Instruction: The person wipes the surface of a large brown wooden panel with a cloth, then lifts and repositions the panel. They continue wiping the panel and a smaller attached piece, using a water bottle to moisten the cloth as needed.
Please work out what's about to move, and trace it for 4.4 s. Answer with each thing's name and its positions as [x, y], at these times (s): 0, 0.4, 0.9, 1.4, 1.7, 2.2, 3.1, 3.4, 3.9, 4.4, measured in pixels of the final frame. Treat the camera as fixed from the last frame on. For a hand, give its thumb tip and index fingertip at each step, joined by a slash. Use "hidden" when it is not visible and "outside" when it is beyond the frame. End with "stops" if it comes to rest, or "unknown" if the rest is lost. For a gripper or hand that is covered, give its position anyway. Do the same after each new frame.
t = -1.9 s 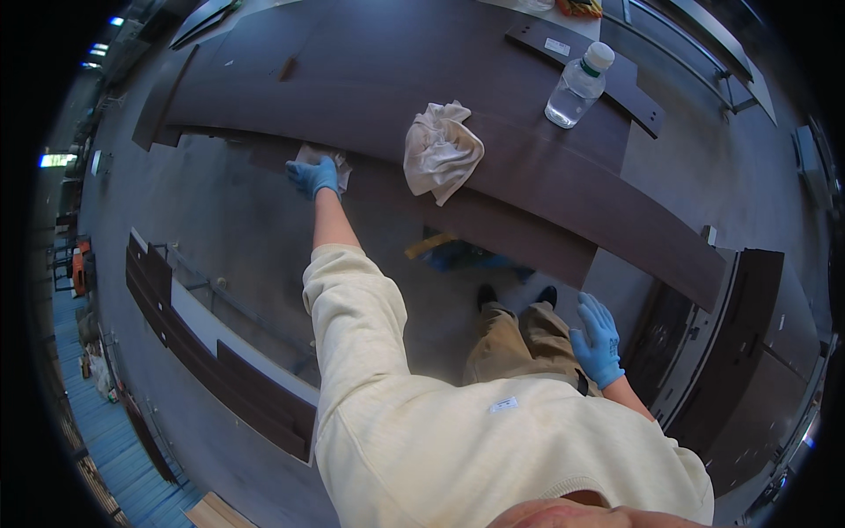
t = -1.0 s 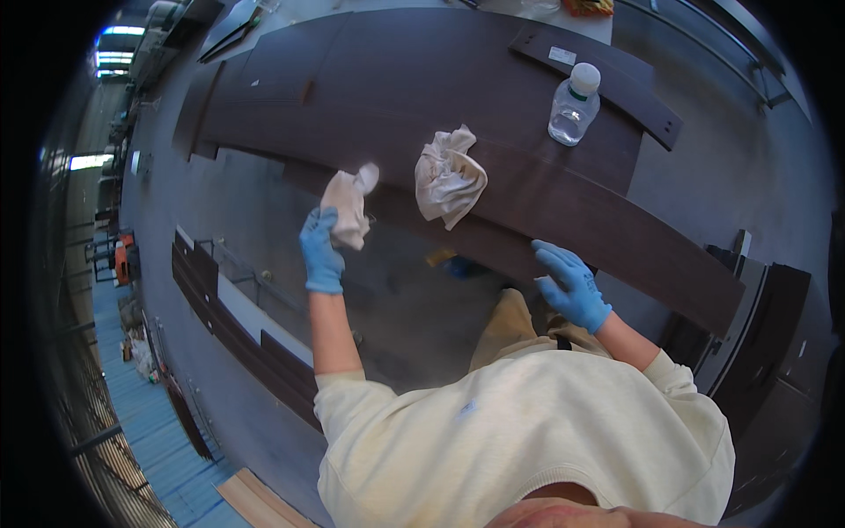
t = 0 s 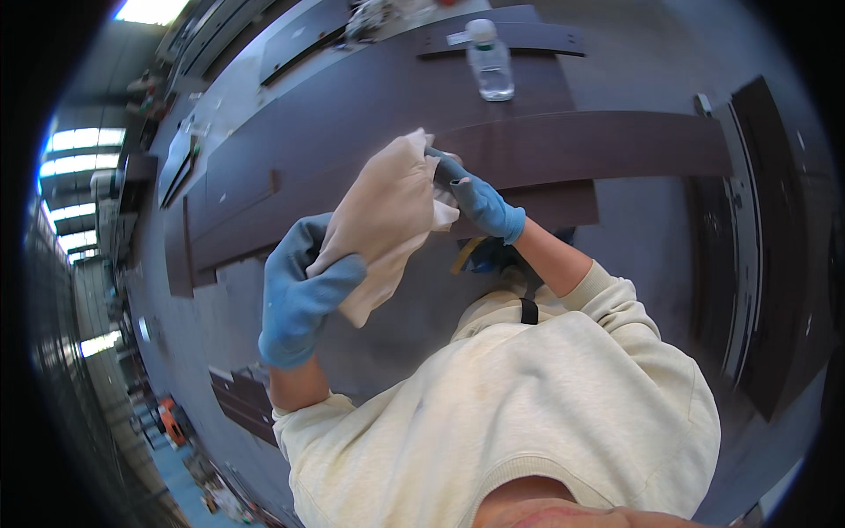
beige wiping cloth: [383, 222] [552, 192] [539, 177] [508, 161] [518, 127] [515, 141] [516, 189] [508, 198] [513, 193] [508, 190]
left hand: [359, 258]/[348, 224] [540, 232]/[521, 216] [513, 181]/[512, 161] [499, 129]/[497, 114] [530, 184]/[538, 164] [508, 181]/[512, 165] [488, 214]/[498, 202] [490, 221]/[499, 208] [478, 175]/[477, 194] [479, 172]/[473, 188]
right hand: [457, 180]/[420, 151] [576, 170]/[557, 160] [555, 177]/[538, 149] [511, 138]/[503, 108] [569, 159]/[556, 136] [536, 189]/[538, 146] [515, 142]/[507, 138] [517, 195]/[506, 184] [536, 167]/[546, 142] [533, 199]/[528, 191]

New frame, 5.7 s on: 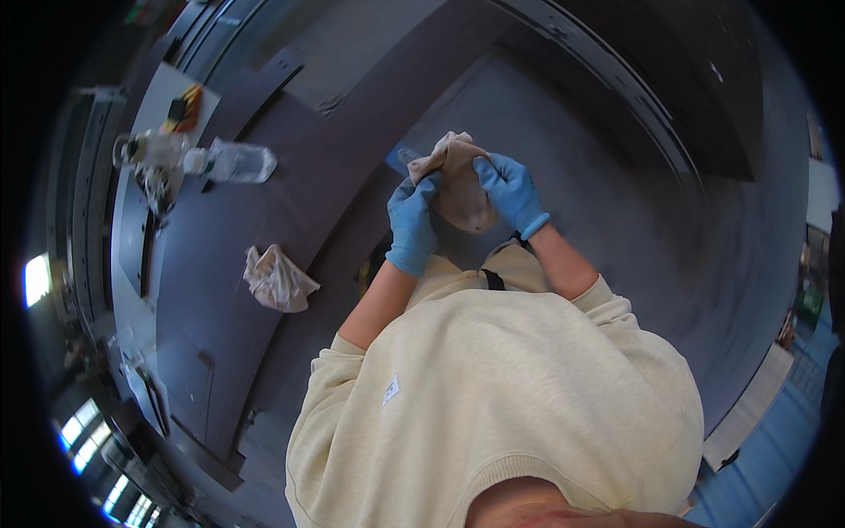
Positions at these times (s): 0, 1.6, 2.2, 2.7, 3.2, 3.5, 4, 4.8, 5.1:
beige wiping cloth: [457, 178] [736, 119] [769, 85] [732, 39] hidden [764, 45] hidden hidden hidden
left hand: [427, 175]/[433, 166] [729, 85]/[720, 79] [725, 94]/[720, 85] [745, 48]/[738, 41] [734, 53]/[728, 47] [731, 52]/[725, 46] [729, 15]/[728, 6] [768, 50]/[763, 47] unknown
right hand: [477, 159]/[473, 166] [734, 129]/[732, 113] [764, 77]/[762, 74] [735, 45]/[731, 37] unknown

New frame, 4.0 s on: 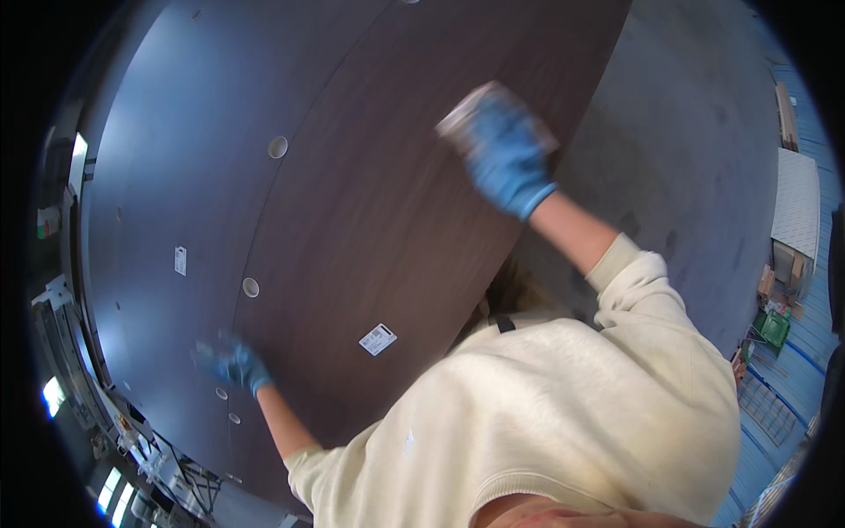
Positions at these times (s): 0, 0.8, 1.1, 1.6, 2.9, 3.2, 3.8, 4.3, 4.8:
beige wiping cloth: [491, 123] [408, 106] [413, 97] [424, 86] [630, 1] outside outside outside outside
left hand: [221, 335]/[196, 343] [367, 320]/[346, 320] [382, 293]/[356, 293] [371, 326]/[343, 322] [382, 90]/[368, 85] [378, 77]/[362, 71] [399, 48]/[372, 41] [455, 24]/outside [455, 29]/outside
right hand: [472, 147]/[471, 136] [415, 151]/[384, 107] [427, 148]/[386, 96] [444, 140]/[396, 87] [632, 4]/[635, 4] [546, 6]/outside outside outside outside

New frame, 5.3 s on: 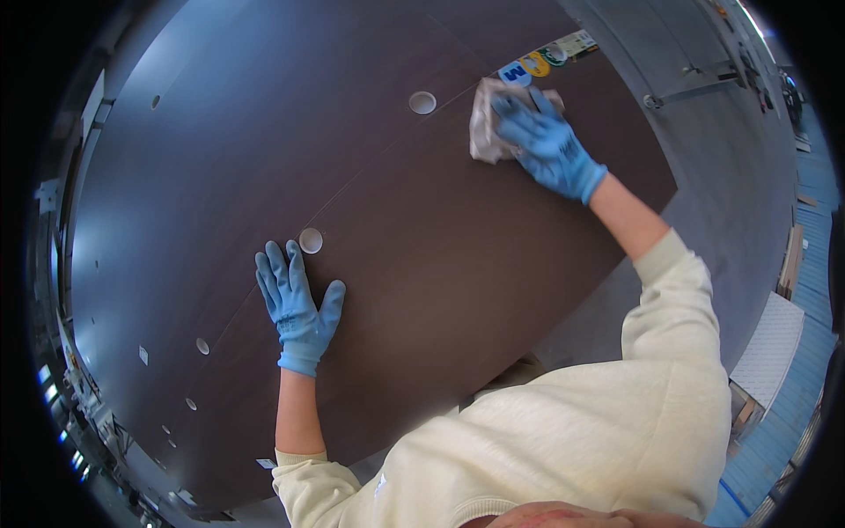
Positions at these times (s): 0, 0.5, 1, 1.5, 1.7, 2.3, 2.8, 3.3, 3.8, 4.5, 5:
beige wiping cloth: [506, 119] [406, 304] [621, 95] [535, 179] [648, 142] [383, 437] outside outside [240, 378] [321, 371] [345, 473]
left hand: [337, 283]/[290, 242] [329, 274]/[286, 235] [322, 283]/[286, 240] [316, 284]/[269, 260] [307, 340]/[263, 334] [284, 427]/[256, 426] [254, 373]/[229, 373] [255, 380]/[228, 378] [238, 422]/[220, 420] [314, 520]/[299, 516] [311, 498]/[299, 492]
right hand: [519, 149]/[498, 125] [395, 343]/[384, 330] [627, 82]/[625, 80] [527, 202]/[533, 162] [647, 149]/[657, 138] [389, 461]/[381, 466] outside outside [250, 398]/[244, 401] [329, 362]/[307, 349] [359, 484]/[350, 493]

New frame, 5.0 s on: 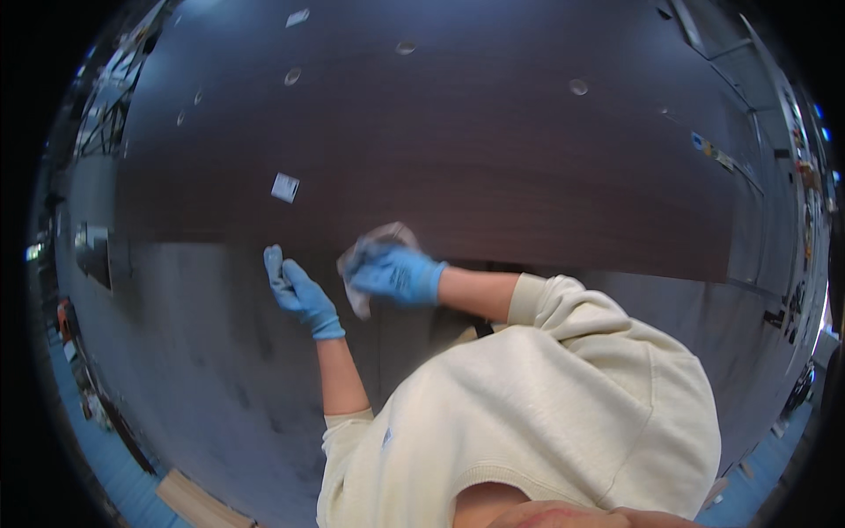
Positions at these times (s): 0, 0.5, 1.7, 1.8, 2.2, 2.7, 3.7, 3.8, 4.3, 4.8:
beige wiping cloth: [372, 263] [686, 94] [316, 230] [330, 196] [398, 69] [174, 276] [160, 231] [148, 231] [109, 263] [132, 213]
left hand: [285, 265]/[275, 251] [293, 229]/[272, 231] [266, 284]/[259, 273] [245, 317]/[239, 306] [219, 357]/[218, 348] [153, 303]/[154, 294] [128, 285]/[130, 275] [122, 283]/[123, 272] [94, 275]/[95, 267] [91, 247]/[93, 240]
right hand: [367, 290]/[350, 289] [701, 83]/[695, 92] [323, 254]/[299, 255] [358, 179]/[338, 170] [374, 64]/[373, 53] [175, 283]/[170, 276] [163, 242]/[152, 230] [149, 242]/[140, 232] [108, 254]/[109, 249] [134, 211]/[132, 201]

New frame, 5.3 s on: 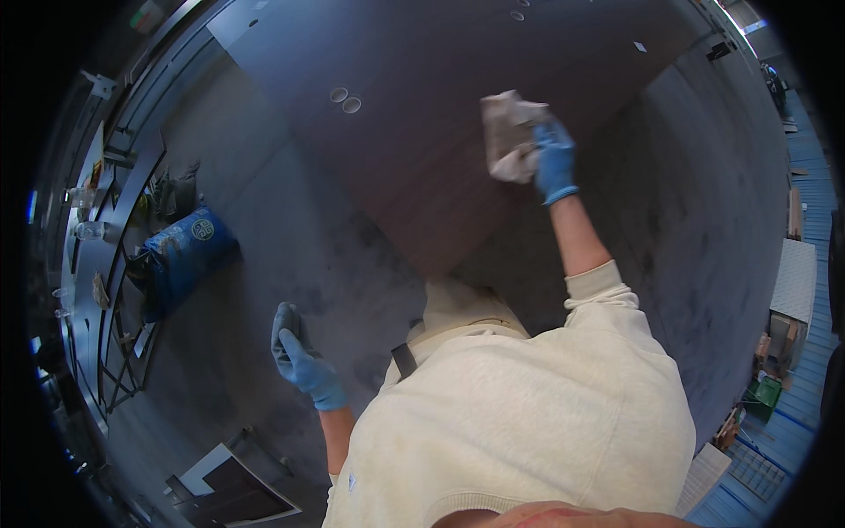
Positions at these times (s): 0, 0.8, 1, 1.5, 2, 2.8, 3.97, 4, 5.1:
beige wiping cloth: [512, 135] [466, 36] [263, 144] [313, 95] [231, 84] [272, 17] [199, 63] [206, 54] [376, 151]
left hand: [282, 332]/[282, 310] [266, 263]/[274, 250] [221, 263]/[229, 250] [181, 233]/[189, 221] [176, 145]/[185, 137] [156, 140]/[166, 136] [164, 127]/[175, 119] [167, 127]/[177, 119] [382, 179]/[383, 118]
right hand: [536, 124]/[532, 115] [445, 35]/[443, 32] [252, 167]/[244, 161] [323, 80]/[334, 66] [223, 99]/[219, 91] [265, 24]/[264, 18] [193, 80]/[202, 60] [204, 69]/[210, 45] [406, 245]/[417, 231]

